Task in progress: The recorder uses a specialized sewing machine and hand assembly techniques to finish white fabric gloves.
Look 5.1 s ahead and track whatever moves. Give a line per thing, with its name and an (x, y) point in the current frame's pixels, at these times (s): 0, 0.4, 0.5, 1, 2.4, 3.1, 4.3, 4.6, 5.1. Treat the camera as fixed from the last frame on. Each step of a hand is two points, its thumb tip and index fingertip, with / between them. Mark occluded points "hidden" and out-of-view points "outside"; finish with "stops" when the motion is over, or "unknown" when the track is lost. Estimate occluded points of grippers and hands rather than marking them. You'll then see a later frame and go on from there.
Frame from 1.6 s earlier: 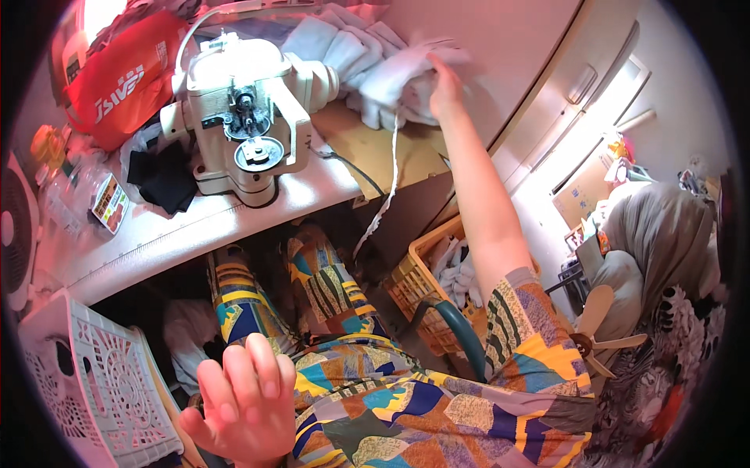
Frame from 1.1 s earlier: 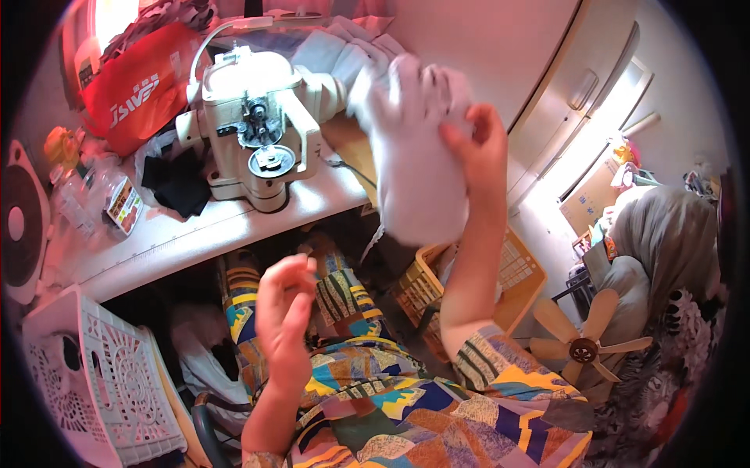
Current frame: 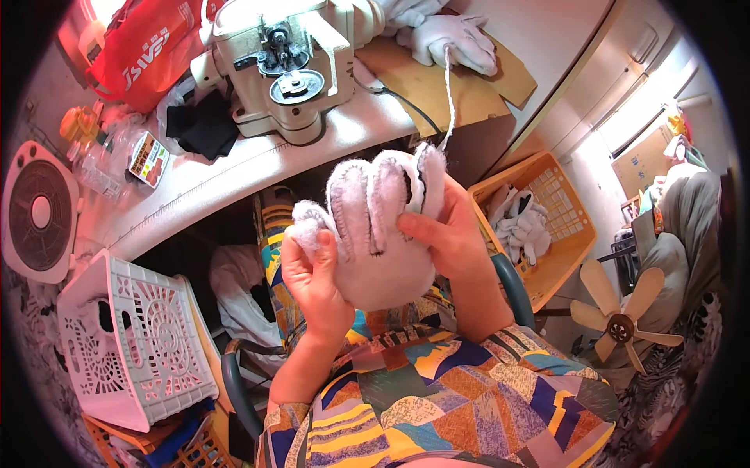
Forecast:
white fleece glove with dark lining: (375, 228) (365, 231) (356, 242) (307, 228) (336, 232) (354, 251) (365, 238) (382, 238) (349, 245)
left hand: (320, 233)/(319, 218) (316, 244)/(318, 227) (314, 242)/(314, 242) (262, 214)/(266, 212) (351, 286)/(343, 285) (328, 280)/(323, 264) (361, 243)/(332, 253) (372, 271)/(363, 279) (323, 243)/(316, 235)
right hand: (398, 221)/(392, 160) (389, 210)/(395, 157) (395, 226)/(413, 159) (391, 264)/(380, 253) (355, 225)/(364, 222) (355, 224)/(348, 200) (344, 246)/(359, 236) (368, 195)/(370, 162) (366, 270)/(327, 205)

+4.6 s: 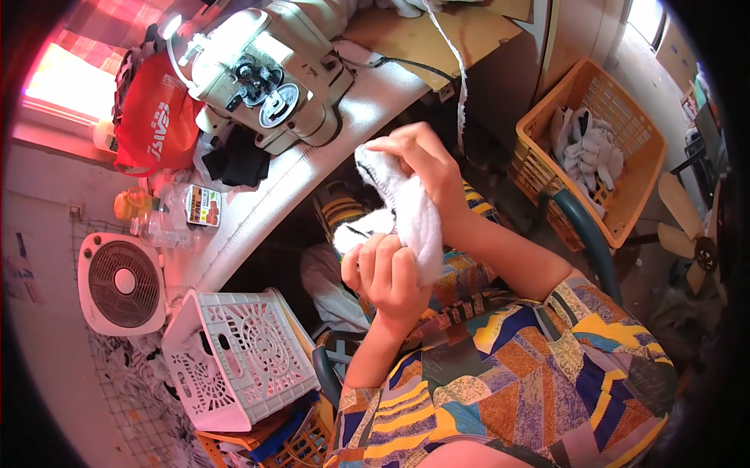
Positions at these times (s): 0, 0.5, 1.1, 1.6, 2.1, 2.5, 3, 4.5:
white fleece glove with dark lining: (401, 216) (384, 227) (392, 240) (415, 252) (392, 224) (405, 237) (416, 244) (412, 235)
left hand: (417, 246)/(408, 256) (370, 228)/(363, 222) (410, 247)/(380, 235) (428, 257)/(413, 235) (383, 222)/(361, 199) (385, 229)/(384, 219) (422, 252)/(405, 242) (419, 256)/(401, 233)
right hand: (388, 174)/(373, 143) (404, 248)/(359, 193) (401, 234)/(381, 211) (405, 229)/(400, 225) (392, 239)/(389, 211) (405, 251)/(375, 196) (407, 235)/(392, 219) (400, 228)/(396, 214)

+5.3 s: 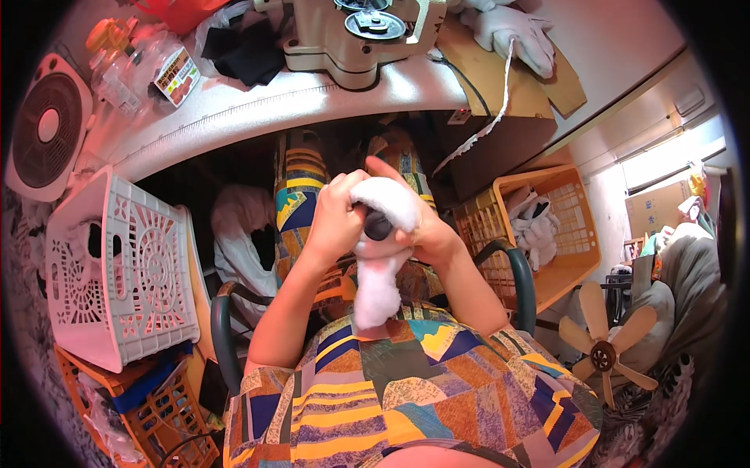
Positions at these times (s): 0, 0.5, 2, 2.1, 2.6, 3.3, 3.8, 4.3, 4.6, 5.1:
white fleece glove with dark lining: (382, 240) (383, 175) (416, 232) (415, 231) (411, 212) (422, 210) (414, 129) (360, 135) (346, 131) (308, 146)
left hand: (361, 202)/(367, 189) (396, 211)/(378, 198) (404, 225)/(421, 205) (393, 222)/(411, 200) (411, 240)/(419, 234) (399, 205)/(407, 183) (367, 186)/(378, 168) (312, 193)/(334, 175) (298, 168)/(324, 137) (255, 109)/(316, 76)
right hand: (391, 239)/(375, 170) (411, 194)/(421, 168) (477, 229)/(415, 156) (476, 232)/(416, 156) (412, 189)/(423, 165) (430, 184)/(429, 168) (363, 205)/(368, 194) (342, 221)/(347, 203) (326, 223)/(329, 207) (317, 236)/(316, 226)

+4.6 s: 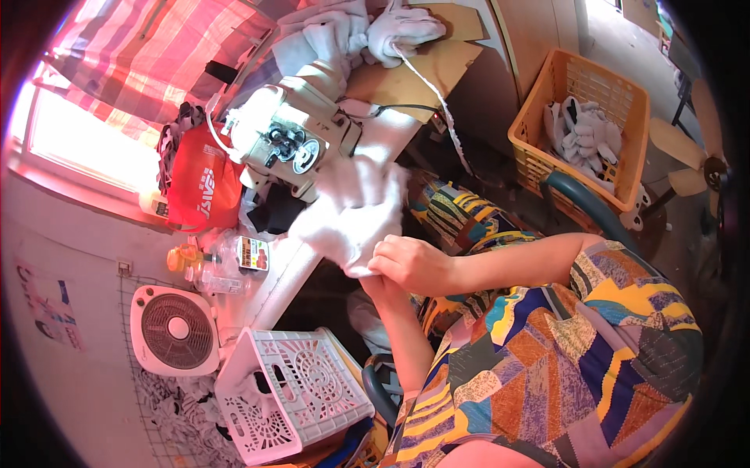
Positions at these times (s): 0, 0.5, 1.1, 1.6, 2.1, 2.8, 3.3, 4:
white fleece glove with dark lining: (354, 216) (333, 245) (313, 247) (313, 243) (347, 239) (361, 242) (365, 266) (537, 96)
left hand: (349, 257)/(349, 229) (289, 250)/(302, 212) (271, 248)/(285, 221) (319, 220)/(303, 203) (360, 233)/(349, 208) (381, 230)/(371, 201) (395, 253)/(380, 222) (395, 290)/(404, 236)
right hand: (384, 277)/(377, 267) (388, 288)/(380, 283) (383, 303)/(375, 301) (384, 277)/(366, 281) (403, 299)/(386, 297) (365, 305)/(337, 263) (411, 335)/(378, 313) (592, 38)/(585, 38)

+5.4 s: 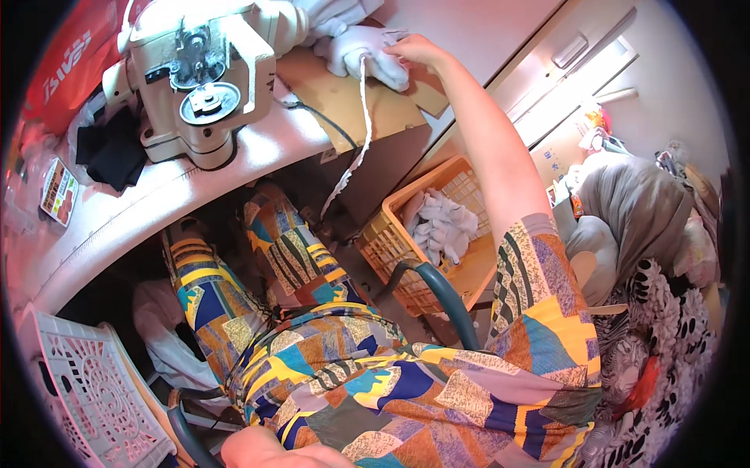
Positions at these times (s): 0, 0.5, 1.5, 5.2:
white fleece glove with dark lining: (368, 53) (356, 57) (400, 65) (343, 200)
left hand: outside outside (301, 377)/(294, 340) unknown
right hand: (380, 48)/(388, 55) (360, 65)/(375, 68) (460, 39)/(429, 23) (368, 188)/(373, 164)

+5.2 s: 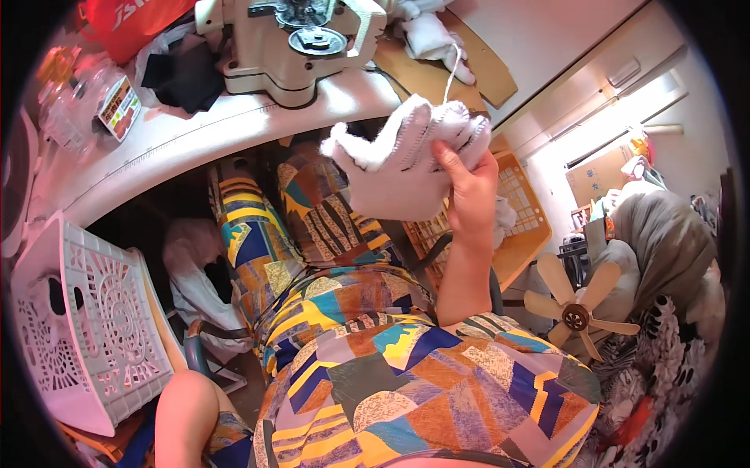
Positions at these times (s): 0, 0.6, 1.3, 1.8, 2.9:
white fleece glove with dark lining: (404, 160) (405, 165) (384, 189) (352, 229) (328, 233)
right hand: (437, 146)/(442, 128) (434, 148)/(440, 129) (435, 148)/(421, 131) (382, 186)/(379, 159) (320, 208)/(315, 181)

